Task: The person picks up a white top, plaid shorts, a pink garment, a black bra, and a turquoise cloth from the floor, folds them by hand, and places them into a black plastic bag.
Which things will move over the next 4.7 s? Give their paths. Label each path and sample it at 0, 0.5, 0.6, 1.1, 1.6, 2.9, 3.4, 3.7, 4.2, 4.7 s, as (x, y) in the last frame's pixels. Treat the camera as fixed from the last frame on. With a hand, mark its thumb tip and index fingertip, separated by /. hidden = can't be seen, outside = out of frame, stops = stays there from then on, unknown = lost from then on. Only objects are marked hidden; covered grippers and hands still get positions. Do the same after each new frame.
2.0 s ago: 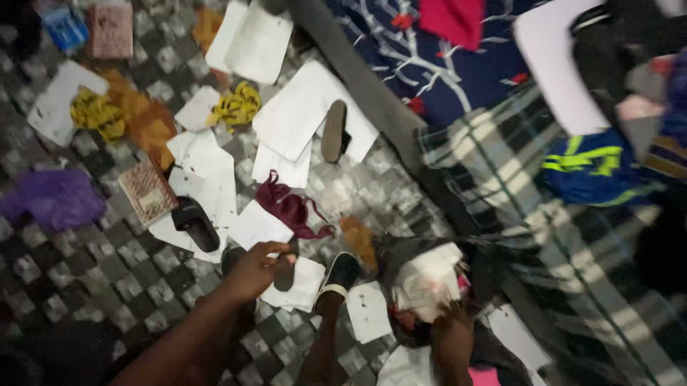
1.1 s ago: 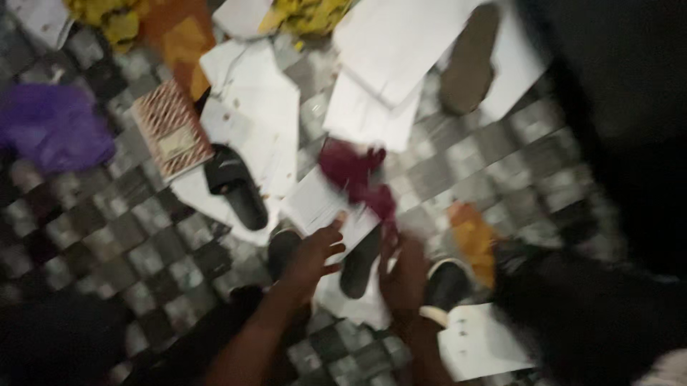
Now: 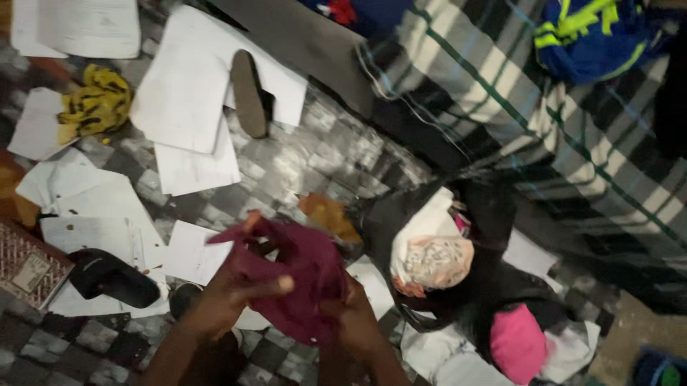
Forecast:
maroon bra: (295, 273) (466, 260) (471, 236) (471, 231) (458, 201) hidden hidden hidden hidden hidden
large black plastic bag: (435, 247) (435, 247) (435, 247) (452, 237) (437, 231) stops
left hand: (283, 274)/(268, 225) (465, 252)/(461, 237) (471, 252)/(460, 231) (425, 248)/(418, 242) (397, 257)/(392, 250) outside outside outside outside outside
right hand: (320, 304)/(315, 265) (474, 278)/(496, 263) (469, 270)/(500, 249) (432, 242)/(453, 220) (441, 217)/(447, 202) (98, 247)/(120, 246) (163, 266)/(170, 269) (87, 241)/(82, 238) (7, 216)/(8, 210) (11, 265)/(35, 256)

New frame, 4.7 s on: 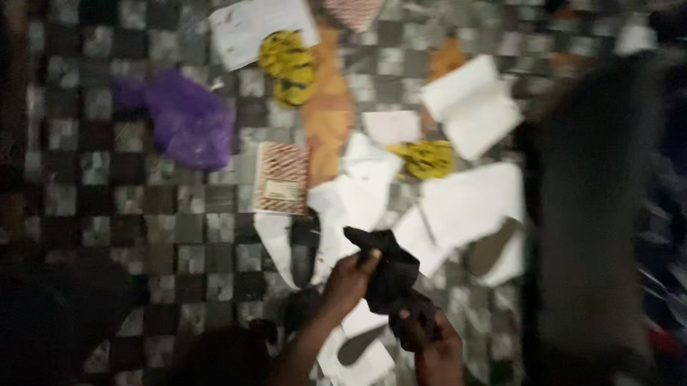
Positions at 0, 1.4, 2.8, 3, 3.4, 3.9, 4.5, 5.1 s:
black garment: (393, 277) hidden hidden hidden hidden hidden hidden outside
left hand: (372, 250)/(374, 266) outside unknown

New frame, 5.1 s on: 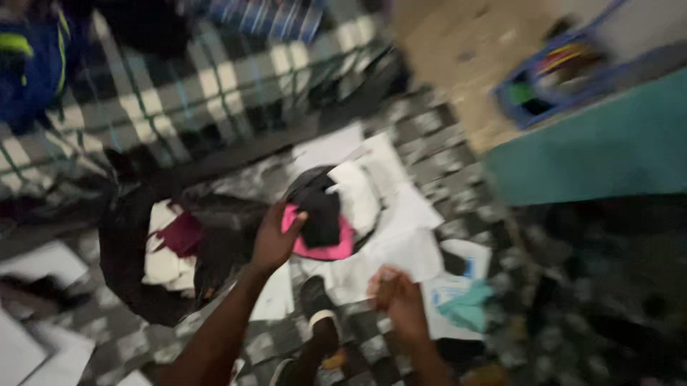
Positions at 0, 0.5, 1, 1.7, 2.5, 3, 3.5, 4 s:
black garment: (317, 211) (441, 320) stops
black plastic bag: (331, 212) (321, 226) (357, 299) (395, 334) (388, 315) (374, 335) hidden hidden
left hand: (302, 221)/(281, 199) (286, 222)/(274, 223) (334, 272)/(330, 274) (362, 301)/(356, 299) (359, 270)/(355, 263) (334, 365)/(324, 371) (323, 358)/(325, 365) (330, 336)/(332, 349)
right hand: (382, 286)/(389, 275) (371, 236)/(379, 235) (421, 328)/(429, 329) (449, 357)/(452, 356) (459, 310)/(458, 310) (432, 381)/(439, 376) (455, 368)/(457, 356) (439, 320)/(439, 302)

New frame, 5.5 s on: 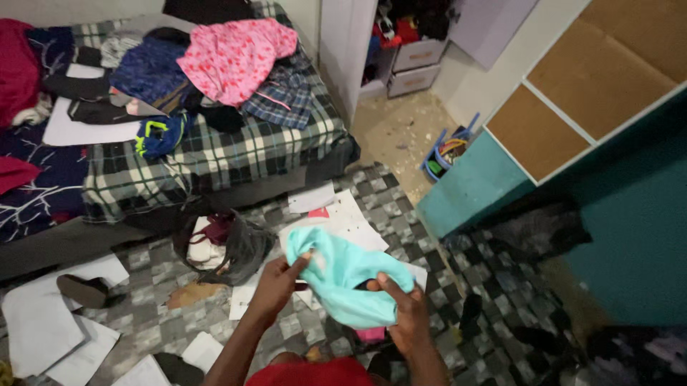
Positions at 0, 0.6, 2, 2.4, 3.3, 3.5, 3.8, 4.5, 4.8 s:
turquoise cloth: (349, 279) (368, 277) (401, 280) (388, 288) (381, 262) (382, 260) (396, 274) (384, 315) (380, 312)
black plastic bag: (375, 320) (375, 320) (375, 320) (375, 320) (375, 320) (375, 320) (375, 320) (375, 320) (374, 300)
left hand: (309, 259)/(317, 263) (300, 273)/(298, 264) (338, 280)/(334, 280) (371, 258)/(380, 276) (384, 260)/(377, 255) (378, 257)/(380, 255) (378, 266)/(367, 255) (349, 292)/(346, 291) (356, 297)/(354, 293)
right hand: (389, 275)/(383, 269) (440, 275)/(439, 267) (480, 269)/(478, 264) (408, 272)/(408, 269) (398, 267)/(392, 255) (398, 267)/(401, 244) (398, 275)/(399, 256) (401, 319)/(406, 302) (380, 320)/(380, 307)

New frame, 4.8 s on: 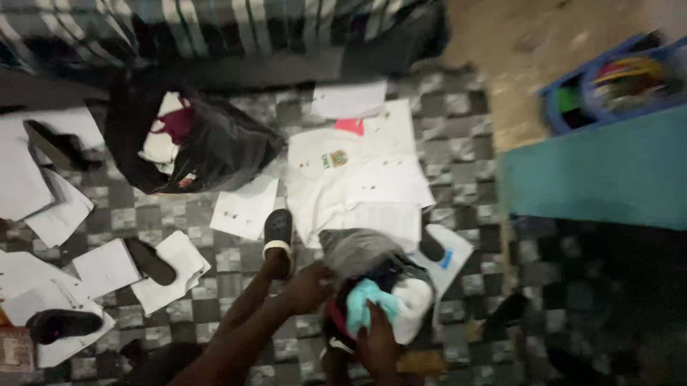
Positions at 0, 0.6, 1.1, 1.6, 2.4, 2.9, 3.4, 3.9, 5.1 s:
turquoise cloth: (369, 303) hidden hidden hidden (414, 290) stops
pink garment: (349, 127) (349, 127) (311, 129) (279, 144) (232, 264) (192, 261) (155, 258) (148, 259) (247, 268)
black plastic bag: (370, 281) (408, 263) stops
left hand: (335, 287)/(336, 276) (297, 107)/(296, 104) (271, 183)/(276, 186) (293, 158)/(300, 174) (261, 273)/(255, 289) (169, 291)/(189, 283) (108, 273)/(130, 266) (192, 279)/(203, 256) (262, 272)/(269, 257)
right hand: (362, 320)/(370, 299) (335, 179)/(338, 169) (323, 159)/(318, 161) (316, 224)/(325, 218) (303, 265)/(308, 234) (293, 259)/(287, 240) (249, 248)/(257, 217) (217, 246)/(215, 232) (282, 267)/(291, 254)

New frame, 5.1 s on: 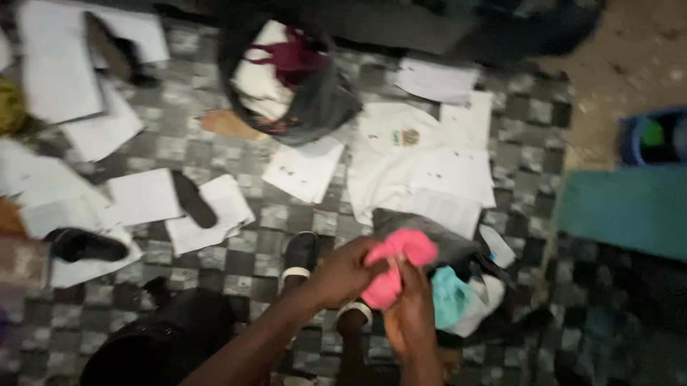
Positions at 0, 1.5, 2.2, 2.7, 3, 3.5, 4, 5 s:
pink garment: (395, 263) (429, 304) (454, 310) hidden hidden hidden (453, 293) (453, 293)
white top with logo: (386, 159) (394, 146) (442, 176) (476, 301) outside (447, 289) (327, 298) (494, 139)
left hand: (385, 264)/(385, 246) (396, 204)/(386, 187) (444, 211)/(457, 196) outside/(618, 327) unknown
right hand: (400, 262)/(406, 247) (451, 261)/(449, 253) (472, 275)/(464, 258) outside/(671, 284) unknown

